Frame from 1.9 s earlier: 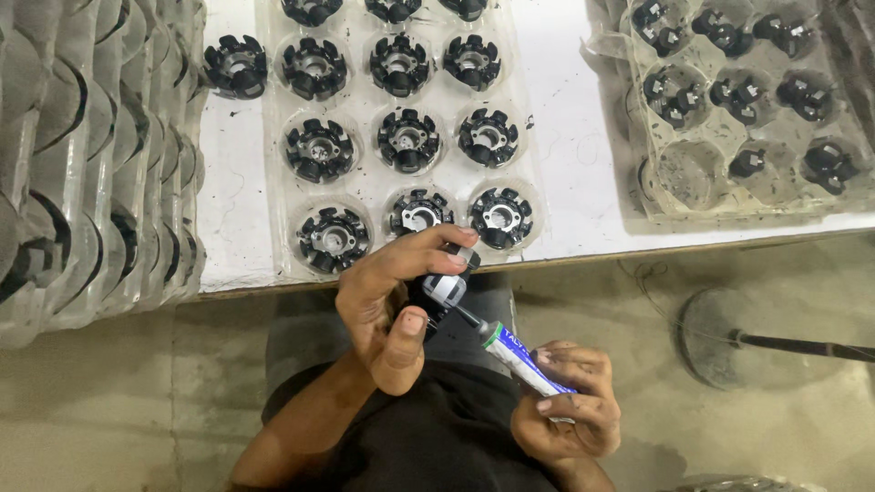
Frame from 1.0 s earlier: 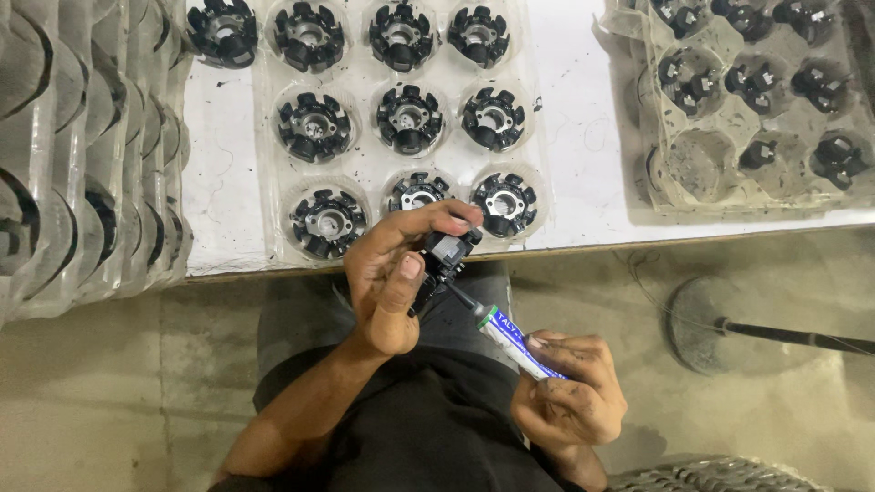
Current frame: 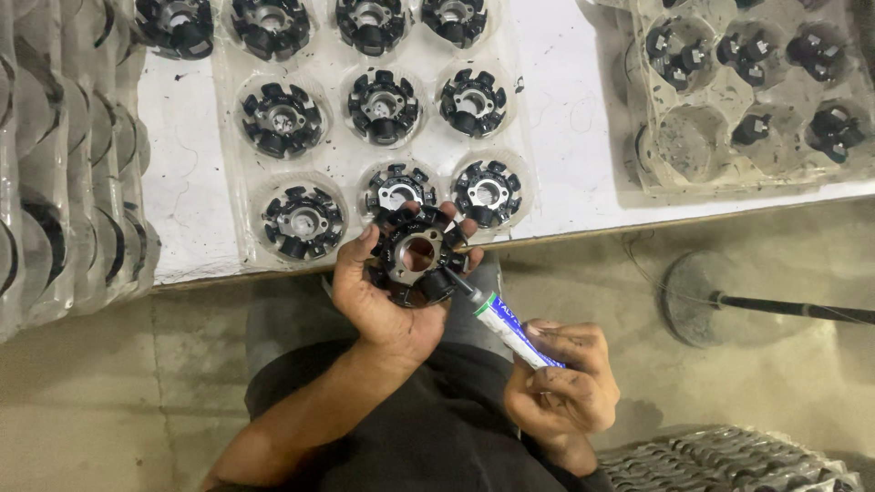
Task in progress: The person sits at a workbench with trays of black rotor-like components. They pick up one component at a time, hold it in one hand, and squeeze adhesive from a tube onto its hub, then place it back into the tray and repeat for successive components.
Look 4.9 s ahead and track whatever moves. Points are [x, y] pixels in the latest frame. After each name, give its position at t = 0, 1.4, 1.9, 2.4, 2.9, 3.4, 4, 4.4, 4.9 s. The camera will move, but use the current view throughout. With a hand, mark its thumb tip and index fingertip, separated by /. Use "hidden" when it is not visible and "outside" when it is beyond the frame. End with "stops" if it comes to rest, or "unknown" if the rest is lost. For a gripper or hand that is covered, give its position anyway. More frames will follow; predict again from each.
blue and white adhesive tube: [511, 332] [561, 192] [563, 192] [553, 175] [558, 181] [575, 176] [510, 285] [489, 339] [484, 338]
black rotor with metal hub: [417, 254] outside stops
black rotor with metal hub: hidden outside outside outside outside outside [299, 187] [313, 269] [350, 274]
right hand: [527, 342]/[545, 371] [557, 205]/[572, 220] [558, 204]/[569, 219] [552, 186]/[562, 199] [553, 190]/[561, 205] [575, 190]/[587, 208] [506, 293]/[547, 320] [499, 342]/[518, 382] [509, 344]/[517, 386]

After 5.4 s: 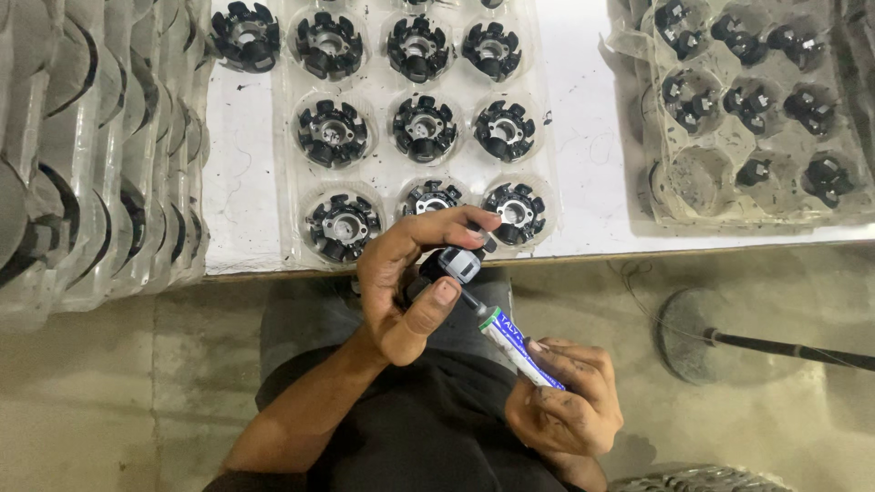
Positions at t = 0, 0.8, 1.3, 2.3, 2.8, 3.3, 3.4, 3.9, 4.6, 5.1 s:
blue and white adhesive tube: [517, 348] [526, 345] [529, 341] [577, 217] [572, 230] [571, 219] [569, 214] [587, 237] [551, 358] [533, 353]
black rotor with metal hub: [447, 268] [432, 255] [439, 258] outside outside outside outside outside hidden hidden
black rotor with metal hub: outside outside outside outside outside outside outside [522, 161] [526, 271] [513, 276]
left hand: [449, 283]/[467, 242] [360, 236]/[439, 208] [374, 236]/[446, 217] unknown
right hand: [539, 356]/[547, 393] [533, 353]/[552, 385] [531, 339]/[561, 379] [571, 228]/[579, 248] [567, 237]/[576, 256] [565, 226]/[571, 244] [563, 223]/[570, 242] [581, 253]/[601, 274] [547, 356]/[578, 393] [543, 368]/[562, 389]

